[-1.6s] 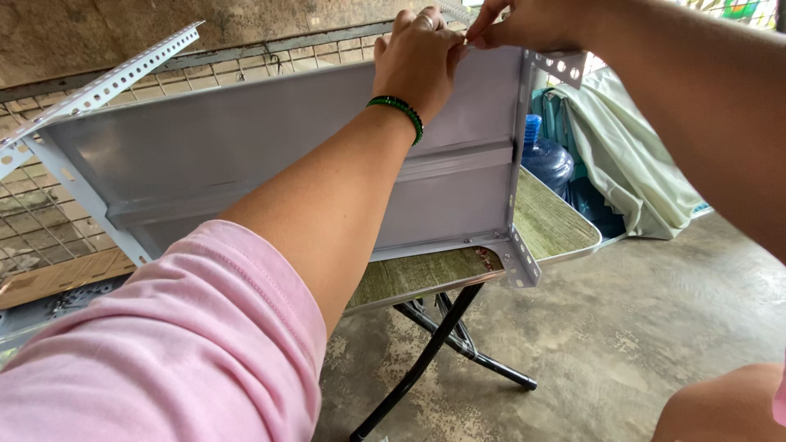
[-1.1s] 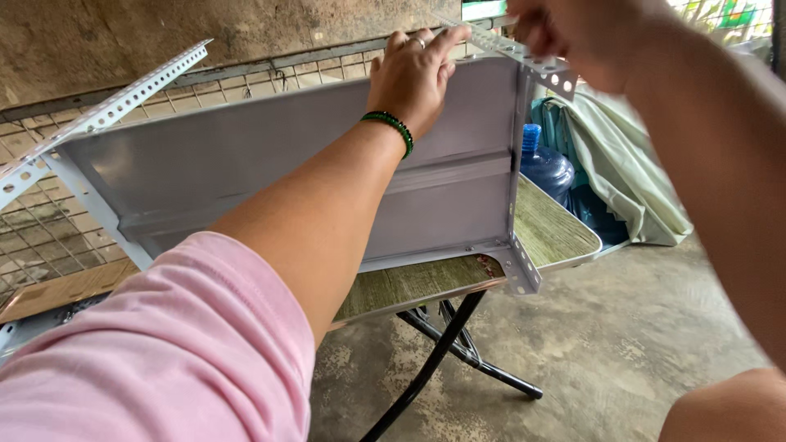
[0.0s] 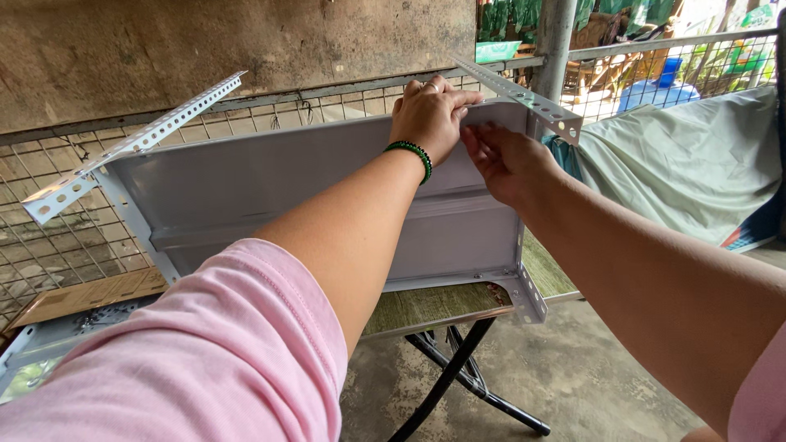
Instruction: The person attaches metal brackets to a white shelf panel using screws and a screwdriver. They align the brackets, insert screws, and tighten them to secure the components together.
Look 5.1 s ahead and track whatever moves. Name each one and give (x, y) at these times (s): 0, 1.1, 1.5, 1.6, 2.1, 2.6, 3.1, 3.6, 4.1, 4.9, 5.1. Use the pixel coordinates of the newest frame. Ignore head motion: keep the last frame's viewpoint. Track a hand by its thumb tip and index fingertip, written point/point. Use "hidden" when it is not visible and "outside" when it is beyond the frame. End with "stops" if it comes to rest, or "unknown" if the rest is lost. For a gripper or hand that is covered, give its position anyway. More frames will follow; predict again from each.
right hand: (487, 125)/(480, 125) (492, 109)/(491, 108) (491, 111)/(483, 110) (490, 112)/(484, 110) (483, 108)/(475, 107) (482, 109)/(476, 108) (480, 105)/(473, 104) (480, 110)/(476, 108) (486, 122)/(476, 115) (485, 110)/(476, 110) (486, 105)/(484, 105)

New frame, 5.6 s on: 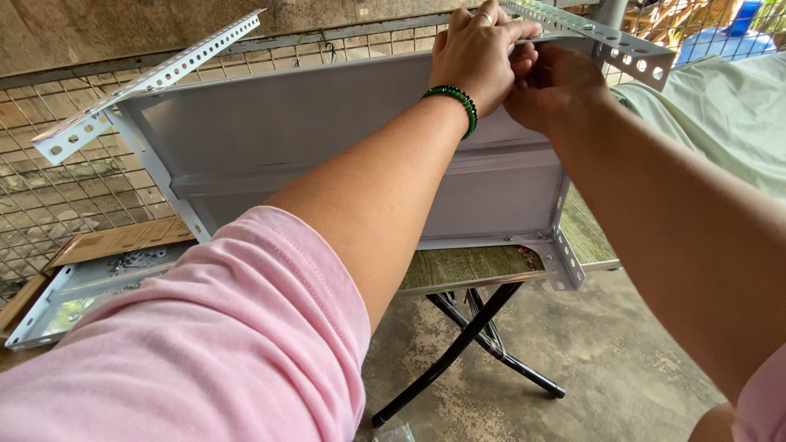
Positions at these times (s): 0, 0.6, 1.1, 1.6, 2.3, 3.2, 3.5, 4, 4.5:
small silver screw: hidden hidden (329, 249) (368, 246) (425, 242) (570, 142) (616, 99) (587, 26) hidden
left hand: (518, 60)/(533, 30) (448, 38)/(466, 11) (287, 242)/(280, 239) (304, 249)/(293, 250) (414, 239)/(408, 241) (544, 86)/(557, 114) (567, 32)/(579, 39) (577, 20)/(588, 32) (586, 24)/(588, 31)
right hand: (531, 46)/(528, 42) (531, 68)/(512, 70) (392, 224)/(384, 231) (341, 248)/(330, 248) (423, 221)/(416, 220) (574, 148)/(578, 155) (627, 107)/(630, 116) (599, 25)/(602, 20) (661, 60)/(657, 68)

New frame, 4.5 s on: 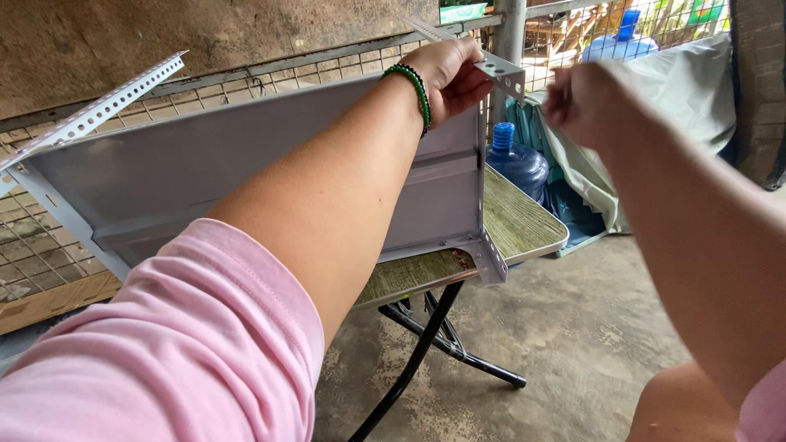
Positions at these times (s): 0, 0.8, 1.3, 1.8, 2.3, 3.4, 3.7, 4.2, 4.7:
left hand: (478, 53)/(480, 58) (461, 63)/(475, 55) (468, 66)/(478, 57) (458, 60)/(481, 52) (460, 60)/(482, 52) (464, 63)/(482, 54) (463, 62)/(484, 51) (457, 65)/(483, 54) (458, 70)/(486, 55)
right hand: (547, 77)/(545, 84) (479, 146)/(476, 144) (485, 92)/(478, 94) (495, 71)/(485, 70) (492, 68)/(489, 69) (498, 69)/(490, 69) (488, 65)/(480, 67) (489, 66)/(482, 64) (485, 56)/(479, 64)

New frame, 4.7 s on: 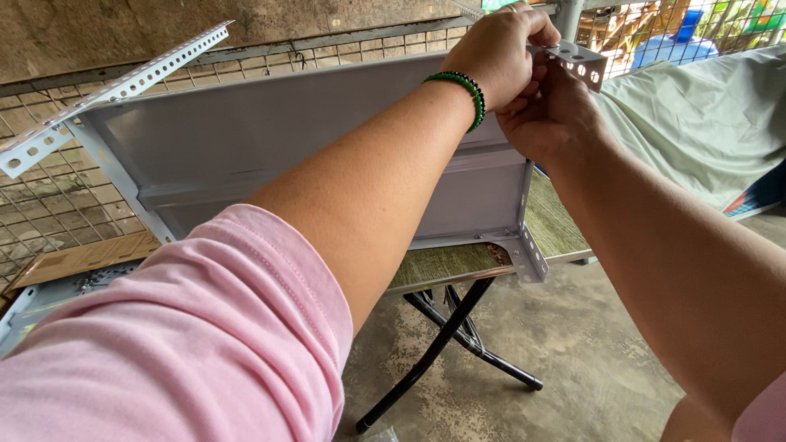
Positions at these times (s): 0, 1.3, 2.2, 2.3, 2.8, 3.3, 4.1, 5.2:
left hand: (516, 52)/(549, 38) (516, 57)/(552, 30) (524, 57)/(557, 29) (527, 52)/(555, 30) (524, 55)/(557, 30) (523, 54)/(554, 36) (528, 44)/(558, 45) (439, 222)/(461, 195)
right hand: (546, 39)/(539, 47) (546, 54)/(530, 55) (556, 56)/(543, 48) (555, 54)/(546, 48) (560, 52)/(552, 51) (555, 46)/(551, 45) (561, 49)/(544, 48) (575, 202)/(570, 197)

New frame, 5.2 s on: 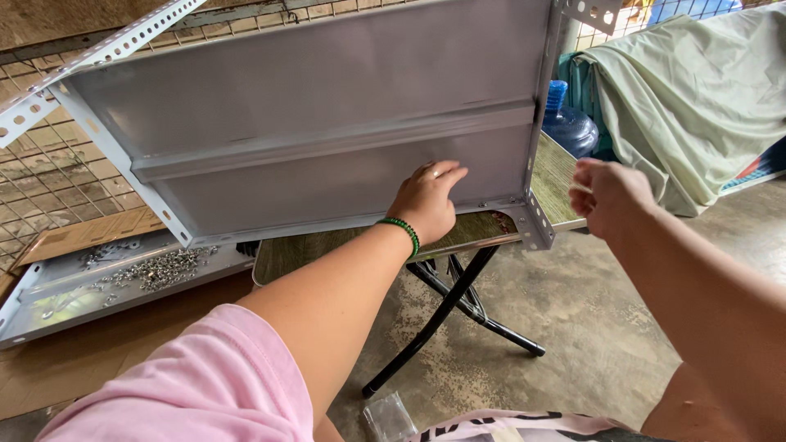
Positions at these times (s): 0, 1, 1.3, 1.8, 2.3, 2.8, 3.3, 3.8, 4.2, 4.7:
white metal shelf panel with brackets: (344, 135) (335, 135) (321, 132) (307, 141) (386, 28) stops
black and orange screwdriver: hidden hidden hidden hidden hidden hidden hidden hidden (249, 284) (210, 283)
left hand: (438, 198)/(461, 170) (331, 221)/(337, 214) (258, 233)/(243, 236) (254, 224)/(253, 217) (239, 299)/(246, 297) (262, 323)/(266, 328) (288, 311)/(291, 318) (255, 295)/(255, 300) (255, 320)/(255, 323) (243, 332)/(245, 333)
right hand: (578, 176)/(572, 170) (532, 221)/(527, 209) (501, 197)/(516, 187) (468, 241)/(470, 226) (369, 272)/(358, 266) (338, 300)/(327, 292) (339, 318)/(320, 287) (348, 274)/(329, 240) (336, 283)/(318, 250) (338, 283)/(330, 251)

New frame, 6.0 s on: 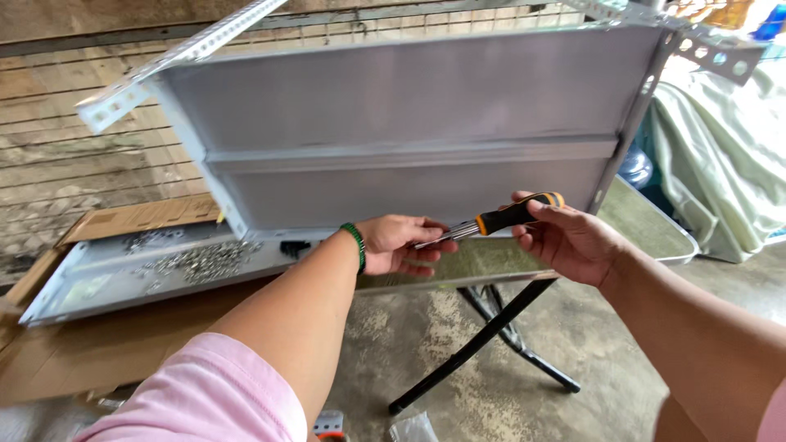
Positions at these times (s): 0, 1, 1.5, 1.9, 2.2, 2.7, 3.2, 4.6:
white metal shelf panel with brackets: (411, 145) (411, 145) (411, 145) (411, 145) (411, 145) (411, 145) (329, 174) (340, 165)
black and orange screwdriver: (491, 222) outside outside outside outside outside outside (550, 95)
left hand: (437, 235)/(447, 236) (468, 80)/(476, 87) (504, 63)/(507, 67) (507, 61)/(507, 63) (506, 72)/(505, 73) (498, 73)/(500, 72) (490, 67)/(495, 75) (297, 82)/(283, 111)
right hand: (535, 205)/(520, 201) (657, 21)/(675, 8) outside outside outside outside outside (525, 37)/(508, 82)

